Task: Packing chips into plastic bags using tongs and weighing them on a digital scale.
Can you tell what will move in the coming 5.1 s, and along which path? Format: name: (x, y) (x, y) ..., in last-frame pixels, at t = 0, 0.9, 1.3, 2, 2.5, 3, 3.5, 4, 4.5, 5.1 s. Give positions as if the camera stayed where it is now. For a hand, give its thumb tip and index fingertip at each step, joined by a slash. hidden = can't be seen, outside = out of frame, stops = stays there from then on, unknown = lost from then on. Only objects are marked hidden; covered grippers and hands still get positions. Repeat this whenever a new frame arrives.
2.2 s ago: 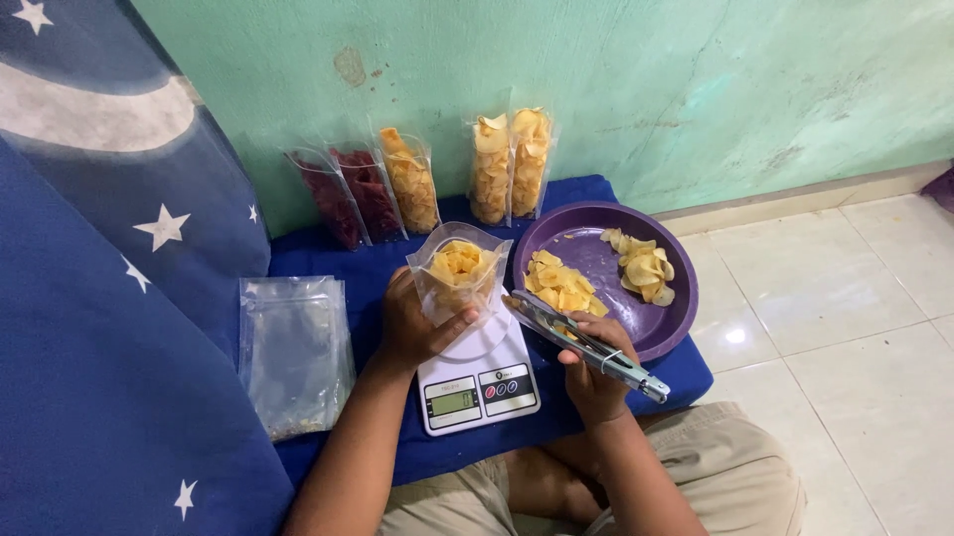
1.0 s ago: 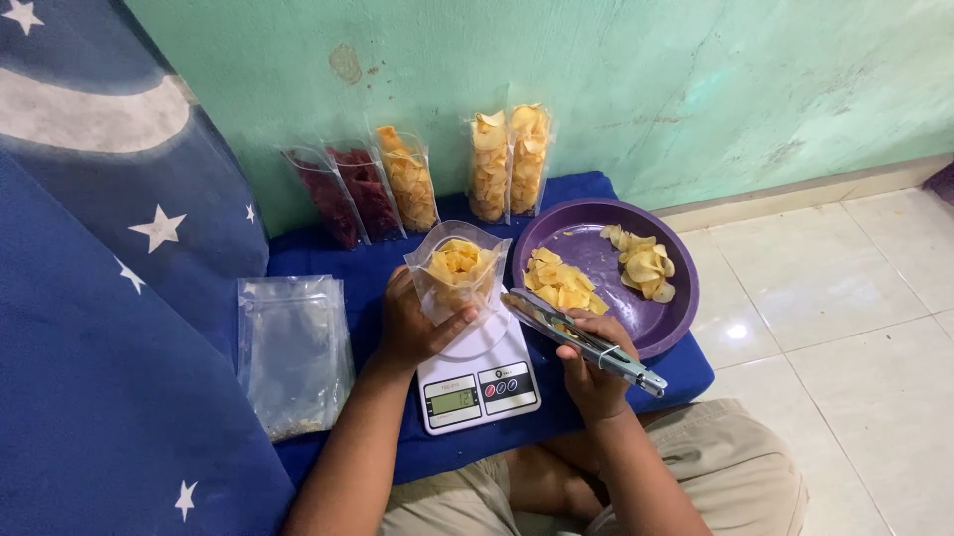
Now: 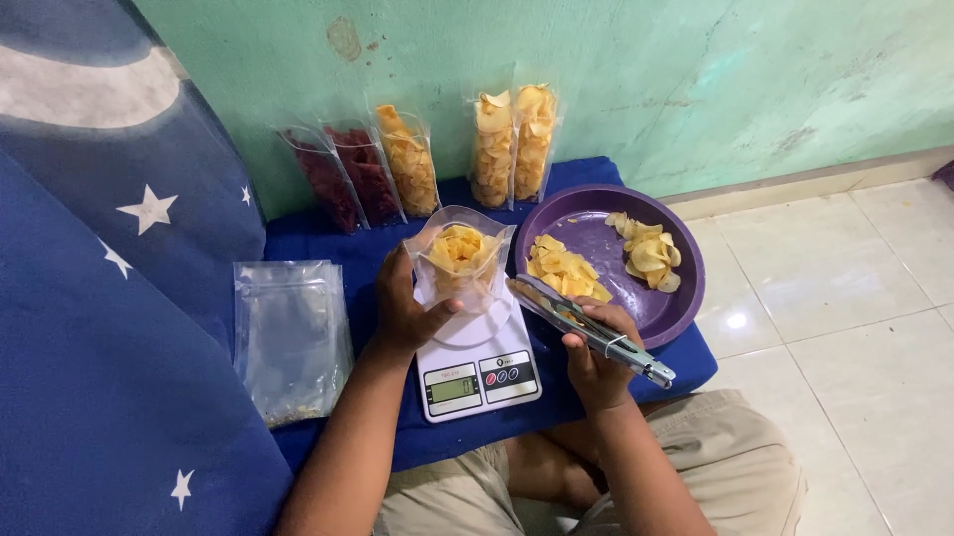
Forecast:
metal tongs with teal grips: (590, 329) (593, 329) (592, 328) (593, 327) (593, 327) (598, 318) (647, 322) (605, 348) (594, 349) (601, 332)
left hand: (465, 314)/(439, 233) (469, 296)/(451, 260) (481, 308)/(454, 262) (477, 311)/(447, 264) (484, 308)/(457, 265) (481, 301)/(449, 268) (458, 278)/(430, 226) (448, 265)/(429, 228) (446, 271)/(418, 240) (452, 271)/(420, 240)
right hand: (563, 336)/(589, 314) (567, 334)/(594, 311) (563, 330)/(595, 308) (566, 332)/(592, 310) (562, 323)/(594, 305) (569, 319)/(613, 301) (632, 350)/(670, 304) (561, 353)/(601, 318) (545, 345)/(597, 321) (557, 330)/(602, 305)

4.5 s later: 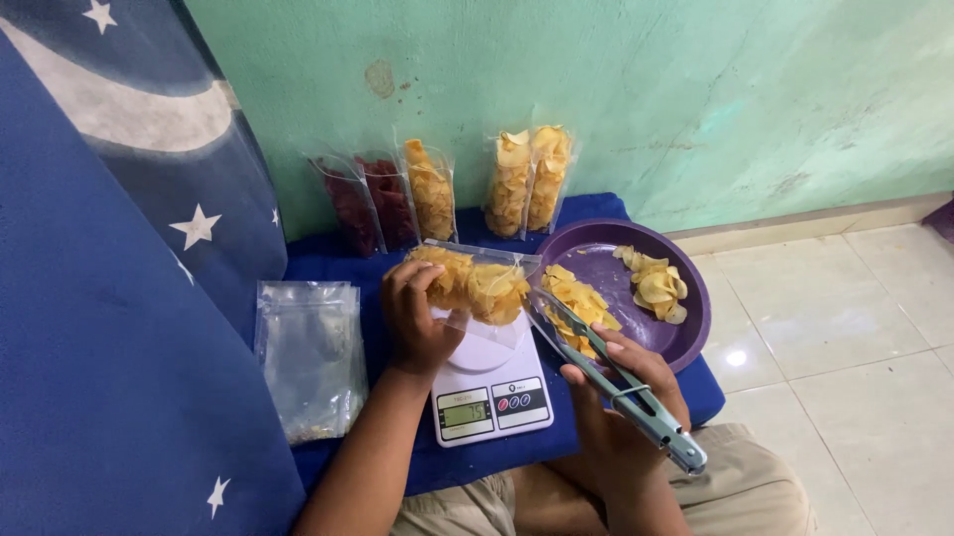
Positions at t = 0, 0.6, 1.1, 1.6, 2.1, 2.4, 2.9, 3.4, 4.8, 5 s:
metal tongs with teal grips: (613, 375) (619, 358) (643, 339) (706, 355) (605, 338) (589, 342) (594, 346) (593, 345) (586, 345) (594, 342)
left hand: (467, 300)/(441, 269) (473, 300)/(444, 270) (473, 302)/(447, 271) (467, 300)/(447, 265) (495, 316)/(464, 293) (501, 349)/(465, 273) (446, 327)/(438, 248) (464, 335)/(450, 259) (375, 252)/(403, 239) (444, 344)/(448, 247)
right hand: (565, 371)/(616, 348) (576, 357)/(620, 334) (612, 334)/(641, 324) (696, 349)/(724, 345) (581, 330)/(616, 322) (558, 336)/(594, 328) (558, 339)/(598, 324) (564, 334)/(633, 353) (557, 342)/(598, 324) (562, 339)/(606, 318)

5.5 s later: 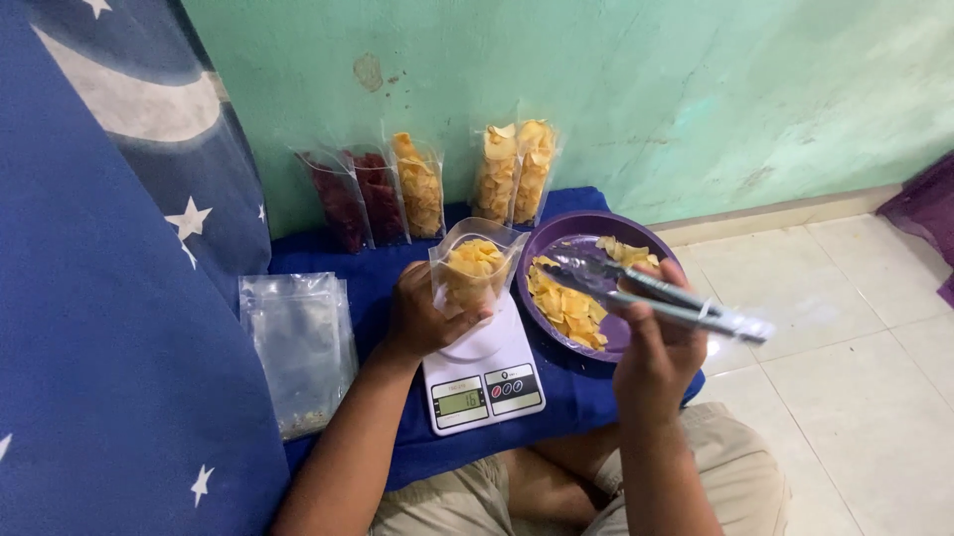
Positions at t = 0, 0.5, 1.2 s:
open clear plastic bag of yellow chips: (474, 270) (476, 275) (479, 288)
metal tongs with teal grips: (648, 298) (653, 288) (623, 323)
left hand: (493, 312)/(463, 285) (487, 303)/(462, 271) (468, 296)/(464, 257)
right hand: (629, 299)/(666, 263) (628, 309)/(691, 232) (578, 345)/(620, 293)

